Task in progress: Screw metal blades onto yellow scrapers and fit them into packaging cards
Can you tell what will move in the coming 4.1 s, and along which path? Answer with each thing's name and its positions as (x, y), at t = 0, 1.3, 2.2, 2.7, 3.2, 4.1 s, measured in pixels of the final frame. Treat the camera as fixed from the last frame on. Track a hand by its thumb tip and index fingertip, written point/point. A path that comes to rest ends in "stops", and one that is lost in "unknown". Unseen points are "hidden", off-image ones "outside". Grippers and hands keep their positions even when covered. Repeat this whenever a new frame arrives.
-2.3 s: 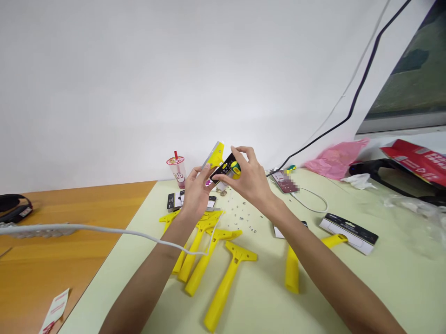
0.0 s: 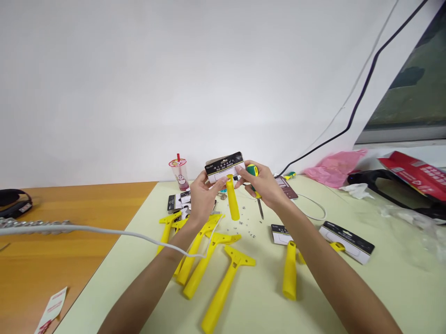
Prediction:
yellow scraper with fitted blade: (232, 195) (200, 163) (214, 180) (220, 182) (232, 194) (238, 205)
black and white packaging card: (225, 168) (237, 176) (230, 168) (210, 157) (215, 163) (223, 163)
green and yellow screwdriver: (254, 177) (296, 198) (297, 198) (298, 196) (294, 189) (287, 178)
left hand: (228, 176)/(221, 168) (221, 189)/(225, 184) (219, 181)/(219, 173) (216, 170)/(200, 165) (219, 171)/(211, 166) (222, 174)/(215, 175)
right hand: (236, 164)/(239, 171) (280, 197)/(292, 193) stops

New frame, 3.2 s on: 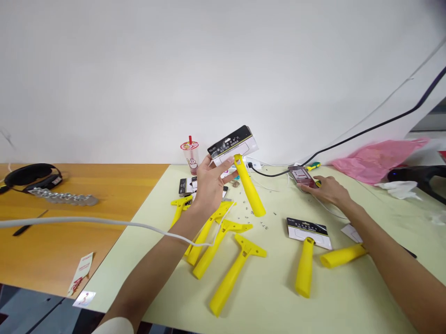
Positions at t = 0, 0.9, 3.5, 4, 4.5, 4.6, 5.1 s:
yellow scraper with fitted blade: (249, 184) (254, 198) (279, 213) (278, 216) (281, 250) (288, 269) (289, 290)
black and white packaging card: (232, 148) (243, 147) (259, 159) (262, 164) (278, 206) (282, 222) (285, 241)
green and yellow screwdriver: (317, 181) (311, 168) (327, 186) (327, 186) (322, 181) (324, 180) (325, 226)
yellow scraper in packaging card: (307, 255) (307, 255) (307, 255) (307, 255) (307, 255) (307, 255) (314, 261)
left hand: (237, 157)/(226, 150) (240, 160)/(231, 161) (257, 172)/(248, 174) (261, 176)/(252, 171) (275, 207)/(268, 196) (282, 225)/(275, 214) (279, 238)/(278, 229)

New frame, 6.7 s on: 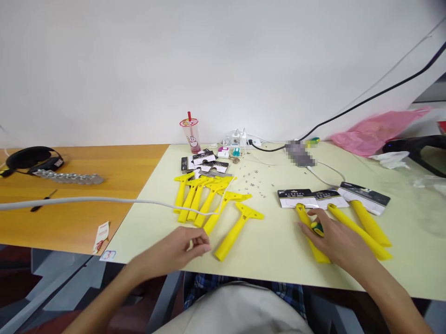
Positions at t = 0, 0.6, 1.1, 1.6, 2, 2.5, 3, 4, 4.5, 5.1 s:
yellow scraper with fitted blade: (311, 233) (319, 233) (322, 237) stops
green and yellow screwdriver: (318, 227) (324, 210) (277, 165) (216, 166) (216, 167) (221, 166) (224, 169) (217, 168) (222, 163) (221, 169)
bare yellow scraper: (233, 232) (247, 207) (240, 193) (239, 210) (237, 209) (235, 221) (233, 227) stops
bare yellow scraper: (180, 192) (180, 192) (180, 192) (180, 192) (180, 192) (180, 192) (181, 191) (179, 169) (183, 174) (187, 173)
left hand: (212, 245)/(208, 250) (242, 218)/(243, 204) (250, 200)/(244, 186) (249, 198)/(253, 201) (248, 200)/(251, 204) (241, 227)/(251, 207) (194, 206)/(192, 213) (182, 170)/(183, 174) (185, 172)/(188, 176) (188, 171)/(193, 174)
right hand: (301, 223)/(309, 216) (302, 199)/(309, 194) (260, 163)/(261, 164) (215, 174)/(216, 170) (214, 179)/(215, 173) (218, 175)/(219, 171) (223, 177)/(222, 172) (215, 177)/(215, 171) (221, 172)/(221, 171) (224, 180)/(219, 171)

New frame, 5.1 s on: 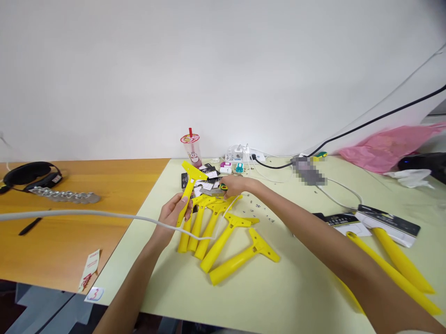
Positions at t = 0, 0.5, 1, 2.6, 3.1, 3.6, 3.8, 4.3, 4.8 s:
green and yellow screwdriver: (224, 186) (226, 181) (254, 165) (288, 177) (288, 176) (290, 177) (290, 176) (294, 172) (324, 165)
bare yellow scraper: (187, 193) (193, 190) (214, 184) (211, 196) (220, 195) (231, 204) (242, 195) (247, 179) (248, 164)
flat metal blade: (215, 192) (216, 182) (235, 164) (234, 192) (243, 198) (249, 196) (261, 186) (263, 170) (271, 164)
small yellow clamp plate: hidden hidden (234, 180) (227, 195) (237, 199) (243, 193) (266, 181) (269, 163) (271, 171)
left hand: (188, 195)/(193, 196) (197, 188)/(198, 186) (237, 185)/(228, 181) (238, 197)/(224, 196) (246, 202)/(234, 201) (251, 200)/(241, 205) (259, 188)/(258, 194) (265, 171)/(261, 173) (278, 167)/(264, 171)
right hand: (227, 200)/(222, 189) (225, 188)/(223, 182) (232, 172)/(245, 169) (277, 178)/(286, 181) (280, 177)/(288, 176) (281, 178)/(291, 177) (283, 178)/(291, 176) (289, 177)/(293, 175) (306, 163)/(311, 167)

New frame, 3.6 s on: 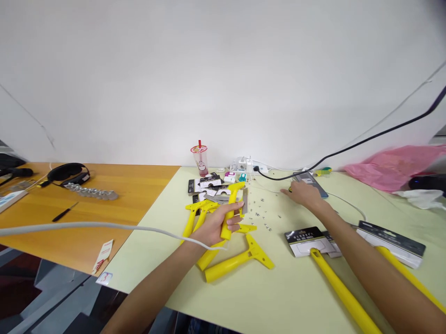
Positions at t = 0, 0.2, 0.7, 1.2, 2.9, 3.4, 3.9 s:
green and yellow screwdriver: (291, 189) (290, 188) (295, 184) (327, 180) (326, 178) (313, 181) hidden
bare yellow scraper: (230, 209) (240, 201) (246, 187) (245, 171) (242, 169) (245, 173) (251, 181)
flat metal blade: (245, 200) (255, 191) (258, 178) (264, 172) (257, 174) (260, 179) (266, 191)
small yellow clamp plate: (240, 197) (260, 188) (263, 172) (263, 178) (253, 179) (256, 183) (263, 192)
left hand: (246, 203)/(238, 208) (254, 193)/(252, 199) (259, 178)/(257, 181) (268, 175)/(258, 178) (259, 174)/(251, 178) (263, 182)/(254, 182) (266, 190)/(257, 194)
right hand: (282, 189)/(292, 190) (283, 190)/(292, 189) (289, 188)/(294, 187) (308, 177)/(314, 181) (307, 175)/(315, 179) (298, 187)/(315, 188) unknown

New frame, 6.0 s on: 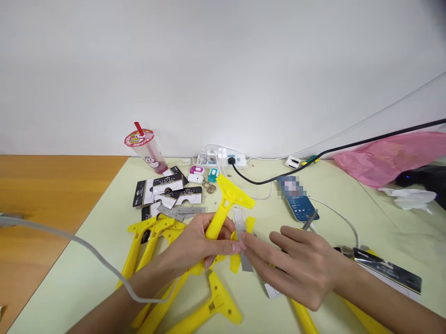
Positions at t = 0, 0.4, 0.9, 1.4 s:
green and yellow screwdriver: (304, 231) (304, 231) (303, 231) (313, 244)
bare yellow scraper: (218, 220) (218, 223) (209, 231) (209, 232)
flat metal blade: (242, 238) (248, 243) (242, 238) (248, 249)
small yellow clamp plate: (240, 247) (243, 247) (233, 238) (238, 251)
left hand: (249, 247)/(234, 237) (247, 250)/(233, 235) (235, 228)/(226, 231) (237, 235)/(231, 229)
right hand: (260, 263)/(250, 252) (257, 260)/(251, 254) (252, 260)/(245, 249) (260, 260)/(250, 256)

